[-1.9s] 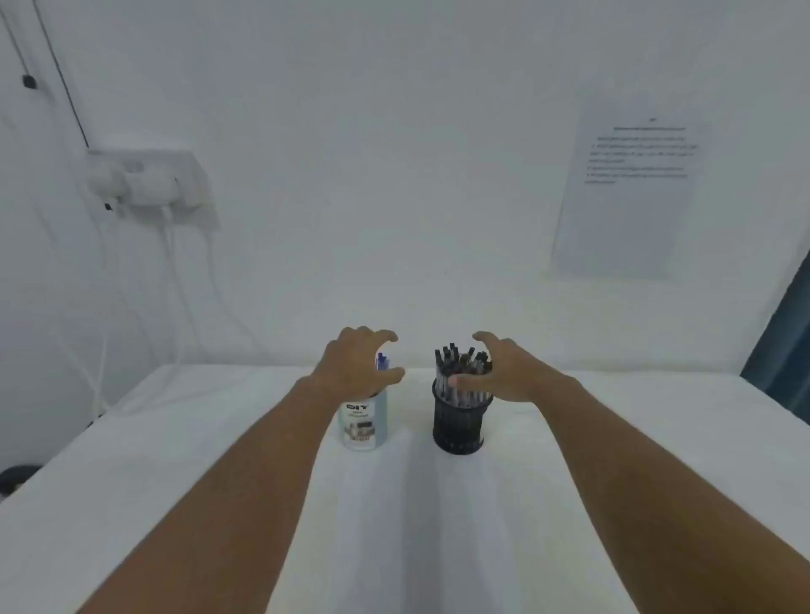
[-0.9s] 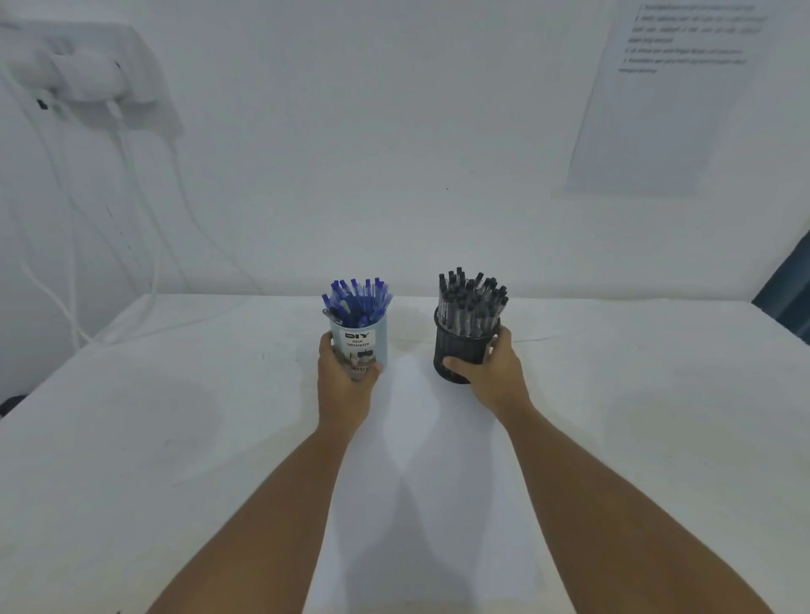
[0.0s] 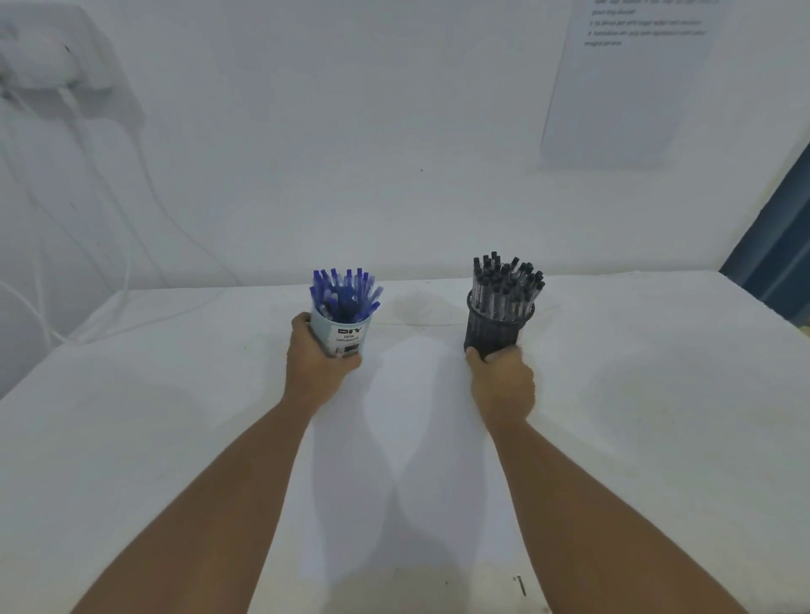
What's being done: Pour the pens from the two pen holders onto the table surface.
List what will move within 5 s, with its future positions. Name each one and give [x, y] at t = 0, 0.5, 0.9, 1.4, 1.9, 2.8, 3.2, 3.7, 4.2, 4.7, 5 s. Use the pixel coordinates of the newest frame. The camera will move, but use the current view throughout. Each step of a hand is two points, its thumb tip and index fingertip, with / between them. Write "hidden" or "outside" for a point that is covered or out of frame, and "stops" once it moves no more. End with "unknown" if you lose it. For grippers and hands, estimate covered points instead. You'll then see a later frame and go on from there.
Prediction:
light blue DIY pen holder: [339, 333] [269, 368] [291, 365] [269, 381] [248, 386] [157, 372] [150, 391] stops
bunch of blue pens: [344, 295] [307, 366] [329, 366] [308, 386] [284, 400] [263, 402] [263, 406] [287, 401] [269, 406] [261, 406] [263, 409]
left hand: [360, 355]/[324, 320] [257, 412]/[246, 346] [277, 409]/[270, 344] [245, 426]/[248, 360] [208, 422]/[227, 356] [193, 406]/[120, 380] [178, 398]/[75, 400] [251, 447]/[245, 418] [328, 446]/[337, 400] [324, 434]/[326, 400] [369, 425]/[366, 396]
right hand: [473, 349]/[493, 363] [359, 384]/[367, 336] [401, 394]/[413, 359] [338, 401]/[345, 344] [285, 415]/[289, 368] [298, 411]/[303, 365] [294, 436]/[300, 361] [332, 437]/[339, 351] [386, 420]/[402, 353] [391, 409]/[409, 363] [462, 368]/[465, 373]

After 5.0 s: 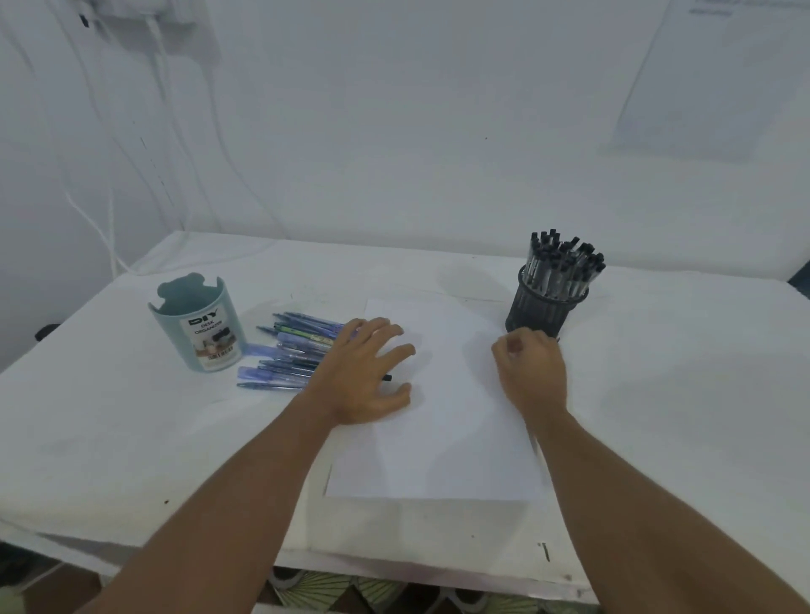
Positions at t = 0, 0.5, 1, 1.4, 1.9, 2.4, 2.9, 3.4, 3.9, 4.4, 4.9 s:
black mesh pen holder: [543, 308] [542, 312] [595, 321] [610, 360] [621, 347] [631, 334] [695, 325] [716, 330] [720, 341] stops
bunch of black pens: [562, 263] [563, 263] [561, 295] [564, 356] [576, 357] [584, 357] [610, 355] [599, 379] [592, 372] [569, 373] [564, 374]
left hand: [407, 384]/[406, 357] [460, 394]/[460, 373] [467, 385]/[488, 364] [565, 405]/[525, 302] [605, 402]/[572, 331] [598, 397]/[563, 351] [597, 398]/[561, 350] [583, 368]/[550, 310] [583, 398]/[562, 335] [503, 326]/[501, 298] [500, 309]/[509, 304]
right hand: [503, 343]/[504, 348] [524, 320]/[579, 293] [569, 347]/[601, 292] [611, 400]/[616, 331] [640, 371]/[613, 323] [665, 347]/[628, 312] [737, 360]/[701, 304] [671, 342]/[758, 336] [690, 363]/[743, 384] [601, 363]/[603, 344] [593, 334]/[566, 305]

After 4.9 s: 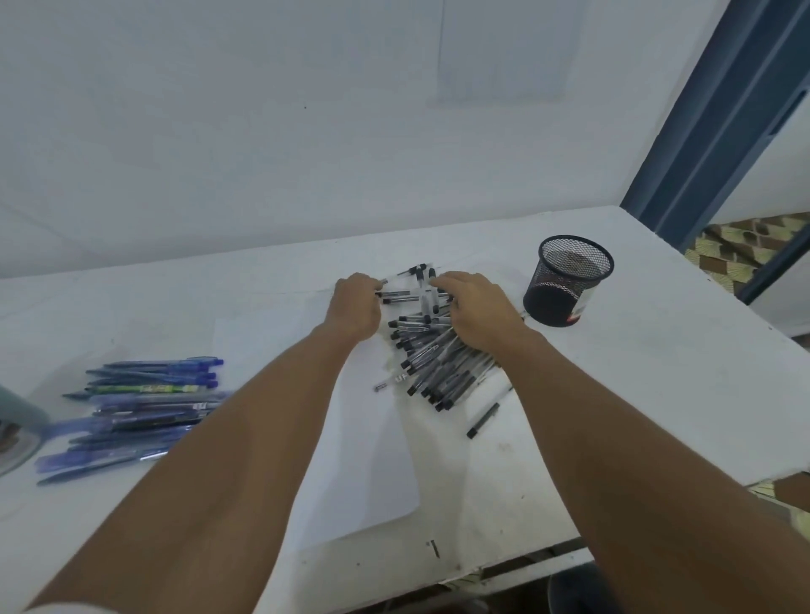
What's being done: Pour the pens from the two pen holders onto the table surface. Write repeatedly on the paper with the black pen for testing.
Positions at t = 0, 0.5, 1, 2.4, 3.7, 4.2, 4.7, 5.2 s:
bunch of black pens: [439, 348] [440, 353] [439, 351] [444, 350] [470, 327] stops
clear pen with black grip: hidden hidden hidden hidden [355, 306] [363, 326] [356, 304] [314, 308]
left hand: [368, 295]/[378, 286] [368, 294]/[390, 291] [389, 293]/[401, 289] [371, 365]/[369, 363] [231, 373]/[227, 380] [193, 379]/[195, 383] [218, 376]/[218, 381] [209, 380]/[216, 389]
right hand: [458, 301]/[429, 276] [445, 306]/[424, 289] [470, 305]/[441, 289] [482, 313]/[447, 289] [326, 333]/[338, 306] [319, 350]/[326, 319] [341, 315]/[327, 296] [303, 292]/[299, 249]

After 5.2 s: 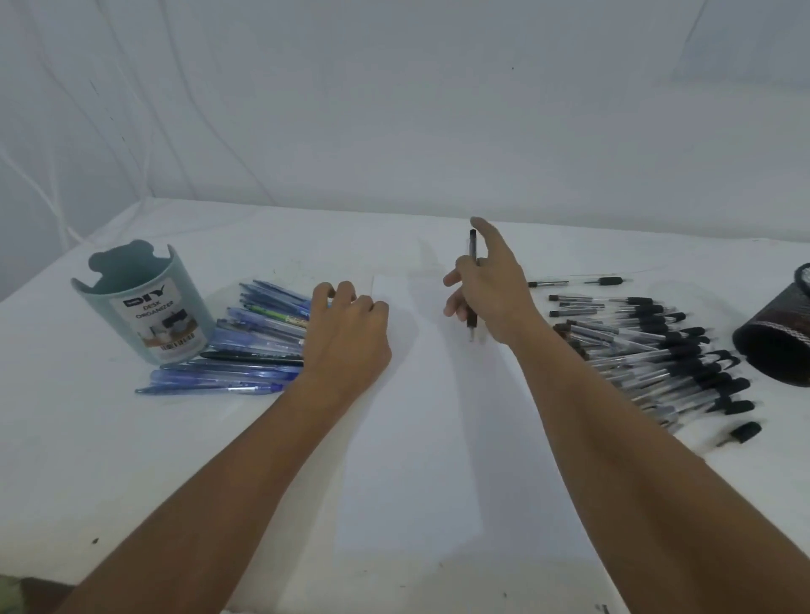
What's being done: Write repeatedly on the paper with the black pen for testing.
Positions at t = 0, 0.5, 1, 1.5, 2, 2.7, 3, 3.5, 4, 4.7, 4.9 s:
clear pen with black grip: [472, 284] [468, 292] [478, 298] [466, 263] [447, 244] [421, 236] stops
left hand: [355, 330]/[360, 340] [351, 324]/[355, 334] [369, 320]/[364, 331] [373, 323]/[372, 322] [375, 310]/[382, 309] [378, 309]/[380, 305] [377, 308]/[375, 314] stops
right hand: [469, 263]/[472, 217] [459, 265]/[458, 237] [469, 270]/[469, 244] [462, 244]/[474, 209] [446, 231]/[462, 213] [394, 260]/[406, 246] stops

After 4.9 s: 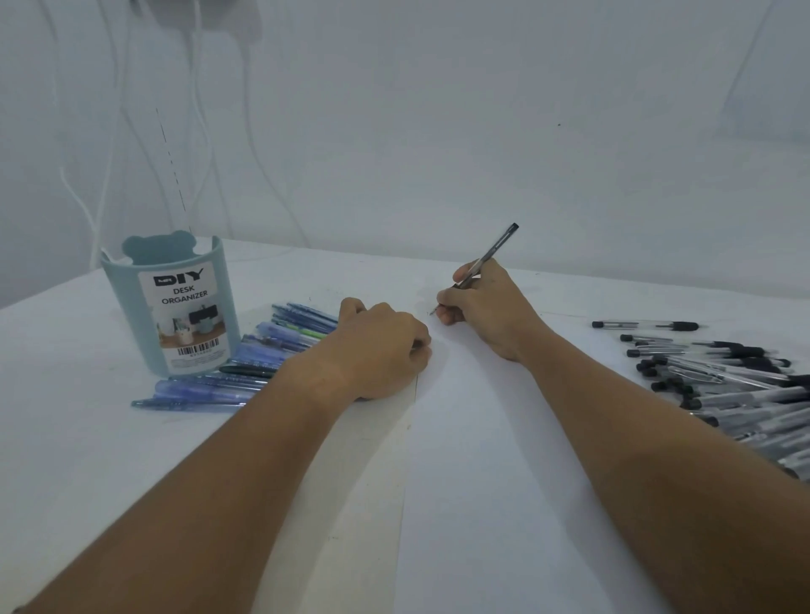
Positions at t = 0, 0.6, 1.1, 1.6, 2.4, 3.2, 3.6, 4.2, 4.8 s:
clear pen with black grip: [475, 268] [486, 268] [484, 269] [538, 250] [547, 256] [587, 293] [582, 299] stops
clear pen with black grip: [648, 325] [648, 325] [648, 325] [648, 325] [648, 325] [648, 325] [648, 325] [648, 325] [631, 316]
right hand: [444, 297]/[458, 282] [456, 297]/[470, 280] [452, 296]/[467, 281] [541, 229]/[518, 251] [534, 246]/[528, 252] [604, 287]/[611, 285] [610, 284]/[621, 285] [642, 286]/[633, 282] [656, 304]/[633, 307]

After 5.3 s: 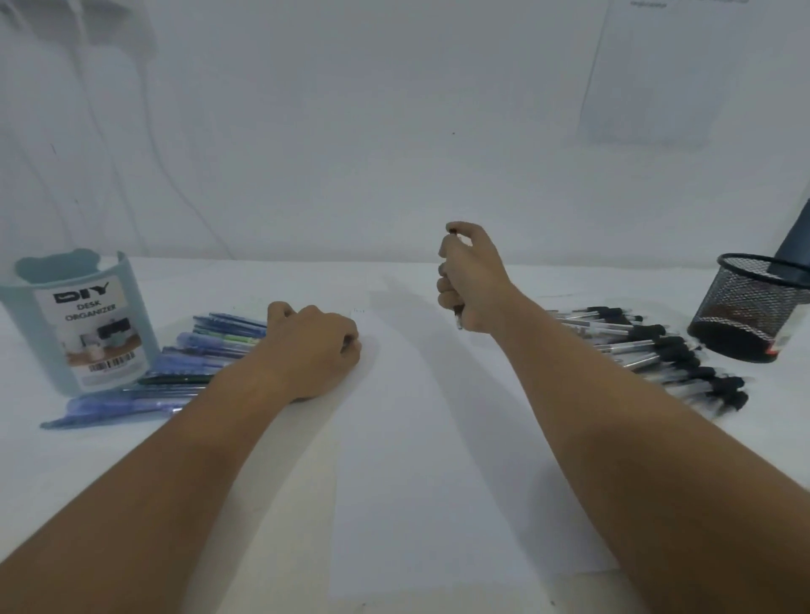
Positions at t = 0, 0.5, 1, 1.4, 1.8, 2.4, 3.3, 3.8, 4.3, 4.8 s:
clear pen with black grip: [456, 279] [412, 269] [378, 267] [369, 271] [363, 270] [372, 271] [380, 270] [375, 271] [374, 270] [435, 252]
left hand: [355, 322]/[346, 341] [360, 327]/[361, 327] [357, 333]/[354, 339] [354, 333]/[345, 346] [354, 331]/[347, 347] [356, 336]/[351, 342] [354, 338]/[345, 344] [353, 337]/[344, 348] [353, 338]/[345, 351] [372, 335]/[370, 342]
right hand: [451, 256]/[443, 231] [429, 248]/[436, 257] [370, 299]/[385, 279] [365, 301]/[382, 281] [364, 299]/[379, 282] [370, 298]/[386, 280] [379, 301]/[393, 281] [375, 299]/[386, 282] [375, 302]/[386, 285] [450, 238]/[436, 249]

